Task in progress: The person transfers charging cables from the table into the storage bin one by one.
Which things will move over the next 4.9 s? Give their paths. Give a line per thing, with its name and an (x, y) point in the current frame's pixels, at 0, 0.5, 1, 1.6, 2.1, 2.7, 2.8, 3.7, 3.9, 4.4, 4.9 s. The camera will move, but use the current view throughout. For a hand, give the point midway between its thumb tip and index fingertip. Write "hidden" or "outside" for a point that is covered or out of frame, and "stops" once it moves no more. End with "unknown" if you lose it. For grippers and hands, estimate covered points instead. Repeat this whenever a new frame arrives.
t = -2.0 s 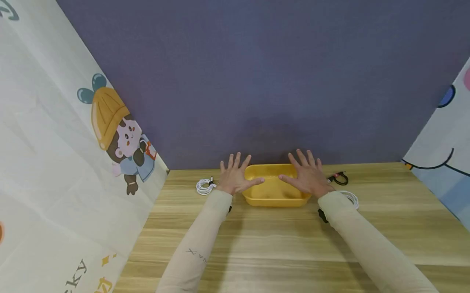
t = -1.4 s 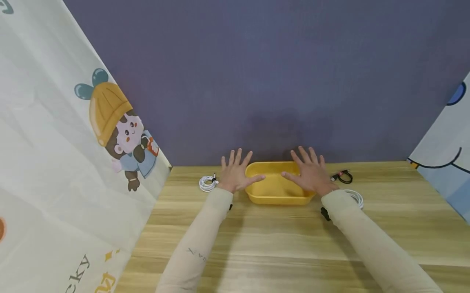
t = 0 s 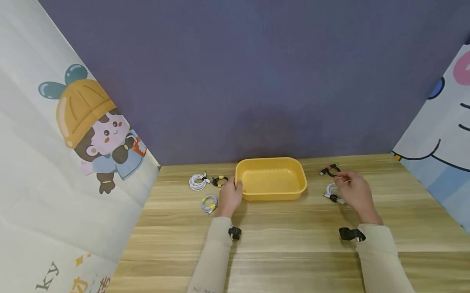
coiled white charging cable: (336, 194) (336, 194) (337, 194) (336, 194) (336, 194) (334, 195) (334, 194) (332, 191) (332, 191) (330, 188) (329, 187)
right hand: (340, 177) (349, 183) (351, 189) (351, 190) (351, 191) (348, 192) (348, 191) (344, 188) (344, 187) (343, 185) (341, 183)

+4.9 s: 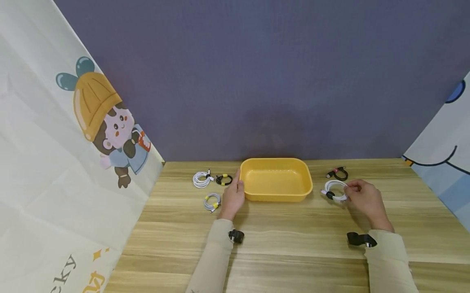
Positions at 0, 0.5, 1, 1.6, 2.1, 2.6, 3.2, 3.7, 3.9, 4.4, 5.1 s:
coiled white charging cable: (336, 190) (334, 189) (332, 188) (330, 187) (329, 185) (329, 185) (328, 184) (326, 184) (325, 183) (322, 184) (319, 183)
right hand: (349, 187) (347, 186) (346, 185) (344, 184) (344, 183) (344, 182) (343, 180) (341, 180) (339, 180) (336, 180) (333, 181)

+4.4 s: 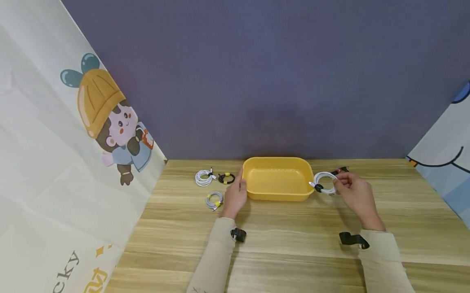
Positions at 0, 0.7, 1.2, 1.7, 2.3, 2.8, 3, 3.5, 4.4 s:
coiled white charging cable: (325, 183) (321, 182) (320, 182) (317, 181) (314, 181) (312, 180) (311, 180) (309, 180) (306, 177)
right hand: (340, 180) (336, 180) (334, 179) (332, 179) (328, 179) (327, 179) (326, 179) (323, 179) (321, 176)

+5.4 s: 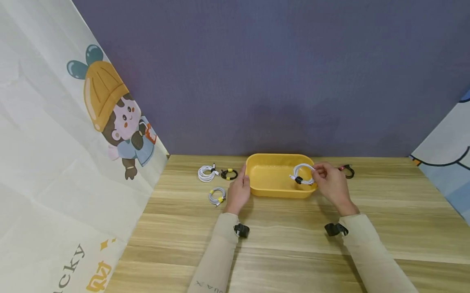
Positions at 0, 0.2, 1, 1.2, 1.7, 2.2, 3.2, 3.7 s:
left hand: (247, 170) (247, 170) (247, 170) (247, 170) (250, 164) (258, 162) stops

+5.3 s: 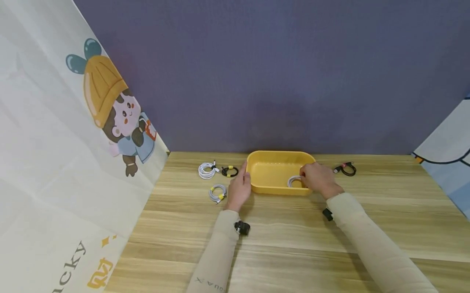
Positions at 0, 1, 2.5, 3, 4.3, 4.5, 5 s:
black cable with red tie: (346, 168) (346, 168) (346, 168) (346, 168) (346, 168) (343, 179) (345, 181)
right hand: (305, 181) (304, 177) (304, 175) (308, 173) (348, 181) (350, 184) (350, 186)

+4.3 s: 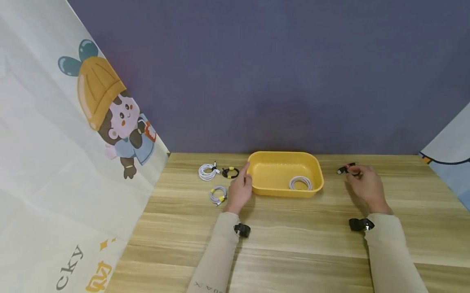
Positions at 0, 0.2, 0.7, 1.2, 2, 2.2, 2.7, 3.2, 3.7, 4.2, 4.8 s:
black cable with red tie: (348, 169) (350, 170) (351, 172) (353, 173) (353, 179) (354, 179) (354, 180) (352, 178) (354, 176) (356, 185) (354, 178)
right hand: (352, 172) (354, 175) (355, 177) (359, 178) (359, 187) (361, 188) (364, 190) (364, 184) (365, 175) (365, 174) (361, 172)

